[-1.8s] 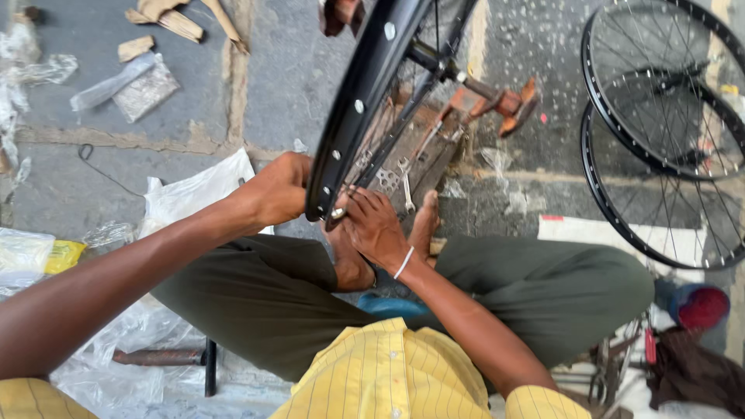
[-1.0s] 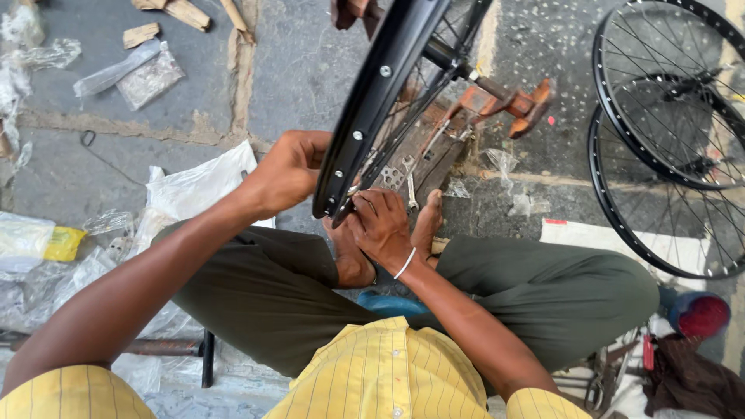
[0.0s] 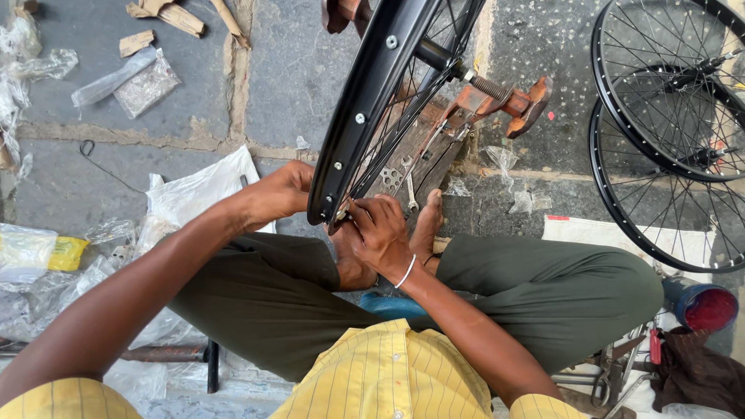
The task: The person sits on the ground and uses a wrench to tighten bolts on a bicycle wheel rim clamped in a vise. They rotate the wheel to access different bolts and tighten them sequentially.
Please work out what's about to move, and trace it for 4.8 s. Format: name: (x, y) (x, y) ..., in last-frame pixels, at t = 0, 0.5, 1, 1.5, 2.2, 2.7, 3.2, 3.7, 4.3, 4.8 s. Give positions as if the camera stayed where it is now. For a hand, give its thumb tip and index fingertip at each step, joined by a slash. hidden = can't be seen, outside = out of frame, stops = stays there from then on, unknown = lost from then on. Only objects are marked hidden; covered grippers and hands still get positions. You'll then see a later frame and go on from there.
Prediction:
black spoked bicycle wheel: (390, 87) (398, 84) (439, 87) (410, 82) (414, 86) (436, 73) (407, 68) (390, 87) stops
left hand: (335, 208)/(343, 211) (354, 202)/(342, 197) (336, 197)/(374, 203) (357, 220)/(336, 201) (327, 204)/(339, 211) (338, 208)/(348, 213) (330, 199)/(340, 189) (345, 187)/(344, 175) (337, 199)/(341, 199) (322, 205)/(341, 205)
right hand: (345, 219)/(348, 205) (348, 216)/(352, 203) (334, 256)/(344, 245) (348, 223)/(352, 216) (340, 231)/(350, 223) (326, 245)/(332, 230) (347, 221)/(349, 211) (349, 217)/(356, 204) (349, 218)/(355, 202) (346, 225)/(349, 195)

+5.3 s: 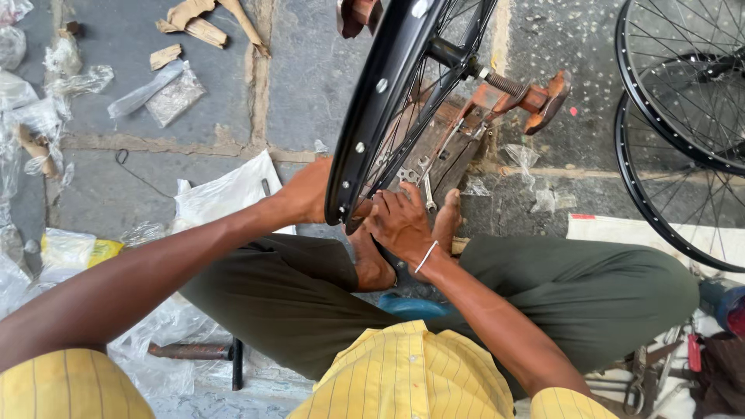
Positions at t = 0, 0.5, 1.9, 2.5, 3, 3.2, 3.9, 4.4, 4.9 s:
black spoked bicycle wheel: (405, 87) (397, 91) (439, 66) (392, 82) (409, 94) (411, 95) (414, 97) (397, 103) (380, 113)
small metal spoke wrench: hidden hidden hidden (483, 144) (410, 218) (391, 211) (381, 201) (396, 175) (398, 175)
left hand: (375, 211)/(346, 190) (355, 206)/(363, 198) (371, 112)/(363, 94) (288, 148)/(313, 173) (363, 159)/(359, 154) (363, 158)/(355, 160) (366, 158)/(364, 163) (341, 117)/(344, 124) (347, 219)/(348, 213)
right hand: (373, 209)/(378, 193) (349, 235)/(358, 233) (409, 100)/(403, 70) (485, 158)/(482, 154) (402, 228)/(403, 219) (388, 217)/(394, 217) (373, 202)/(385, 203) (387, 180)/(404, 178) (389, 175)/(404, 179)

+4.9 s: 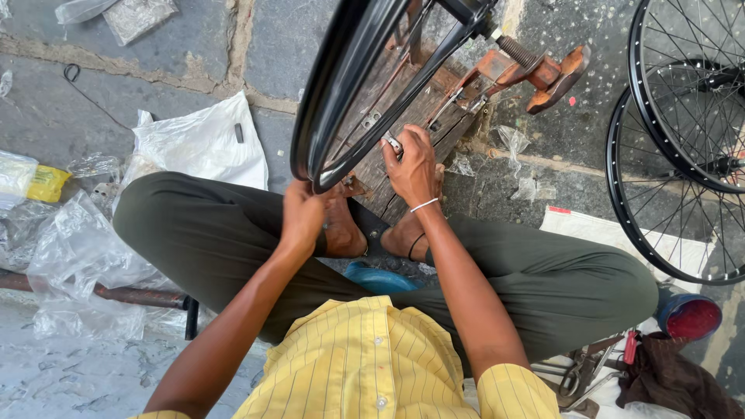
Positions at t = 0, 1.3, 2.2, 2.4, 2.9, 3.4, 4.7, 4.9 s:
black spoked bicycle wheel: (384, 70) (391, 67) (393, 57) (388, 70) (393, 69) (391, 73) (397, 66) (397, 55)
left hand: (332, 185)/(333, 179) (354, 179)/(344, 170) (387, 107)/(328, 26) (345, 170)/(318, 155) (346, 186)/(334, 174) (352, 174)/(326, 144) (266, 184)/(259, 155) (329, 197)/(306, 152)
right hand: (383, 143)/(399, 149) (383, 144)/(400, 152) (383, 143)/(400, 150) (384, 144)/(400, 150) (386, 144)/(401, 151) (386, 144)/(403, 151) (390, 146)/(403, 148) (382, 167)/(394, 154)

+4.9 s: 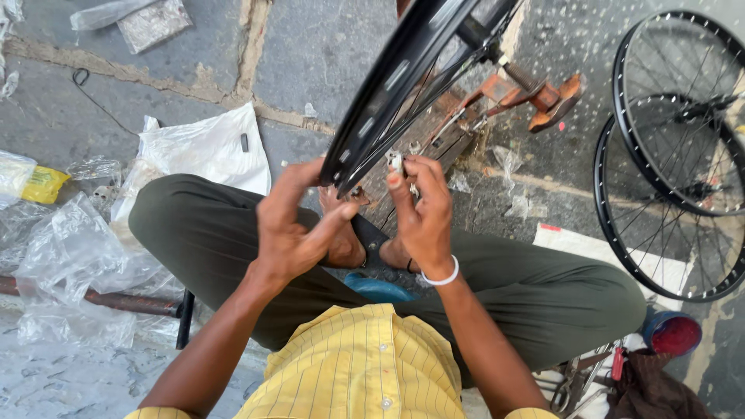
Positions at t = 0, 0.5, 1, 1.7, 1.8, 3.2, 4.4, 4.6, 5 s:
black spoked bicycle wheel: (416, 76) outside (452, 33) (439, 107) (441, 97) (477, 84) (496, 22) (503, 15) outside
small metal spoke wrench: (396, 163) hidden hidden hidden hidden hidden (466, 136) hidden hidden
left hand: (344, 200)/(327, 157) (394, 150)/(367, 70) (354, 109)/(376, 129) (379, 204)/(357, 186) (385, 203)/(383, 193) (378, 182)/(393, 178) (403, 186)/(351, 108) (428, 166)/(389, 72) (423, 156)/(393, 83)
right hand: (391, 178)/(401, 167) (408, 107)/(409, 78) (394, 185)/(399, 142) (369, 200)/(372, 186) (367, 205)/(369, 194) (379, 225)/(395, 204) (449, 164)/(477, 136) (436, 143)/(456, 88) (436, 128)/(439, 72)

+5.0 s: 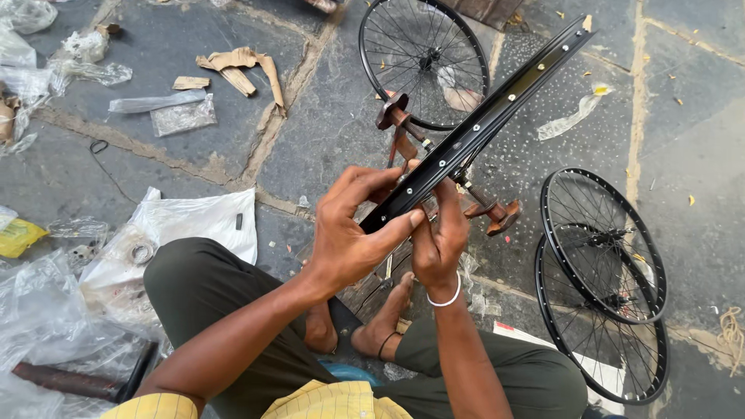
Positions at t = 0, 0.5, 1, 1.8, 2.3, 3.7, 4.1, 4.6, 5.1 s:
black spoked bicycle wheel: (475, 130) (477, 132) (469, 106) (473, 108) (473, 120) (465, 122) (464, 120) (465, 119) (476, 125)
left hand: (415, 216)/(398, 169) (414, 218)/(411, 161) (408, 194)/(394, 157) (415, 195)/(406, 158) (432, 186)/(429, 138) (408, 214)/(408, 153) (411, 208)/(388, 168) (407, 212)/(391, 167) (414, 210)/(379, 158)
right hand: (420, 203)/(424, 169) (406, 209)/(420, 184) (401, 170)/(415, 145) (421, 176)/(415, 141) (430, 186)/(441, 166) (398, 210)/(426, 193) (423, 191)/(409, 148) (406, 196)/(431, 170) (402, 178)/(419, 150)

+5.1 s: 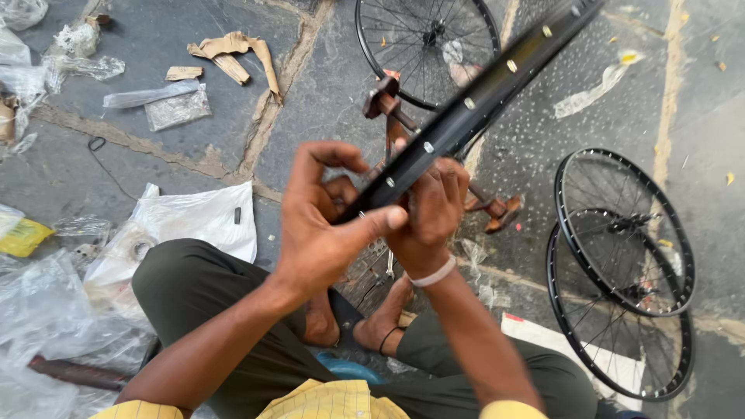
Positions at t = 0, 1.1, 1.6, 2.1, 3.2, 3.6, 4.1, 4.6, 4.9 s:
black spoked bicycle wheel: (468, 114) (468, 111) (469, 112) (429, 145) (401, 170) (400, 173) (404, 170) (399, 176) (397, 176)
left hand: (399, 217)/(358, 158) (400, 224)/(384, 170) (409, 215)/(400, 150) (341, 197)/(351, 186) (340, 262)/(329, 237) (347, 257)/(335, 245) (364, 237)/(343, 203) (344, 255)/(335, 239) (342, 260)/(331, 247)
right hand: (389, 177)/(402, 147) (387, 183)/(406, 157) (401, 204)/(426, 178) (451, 212)/(449, 203) (376, 226)/(397, 255) (376, 227)/(396, 257) (381, 233)/(396, 258) (377, 229)/(395, 257) (376, 228)/(394, 256)

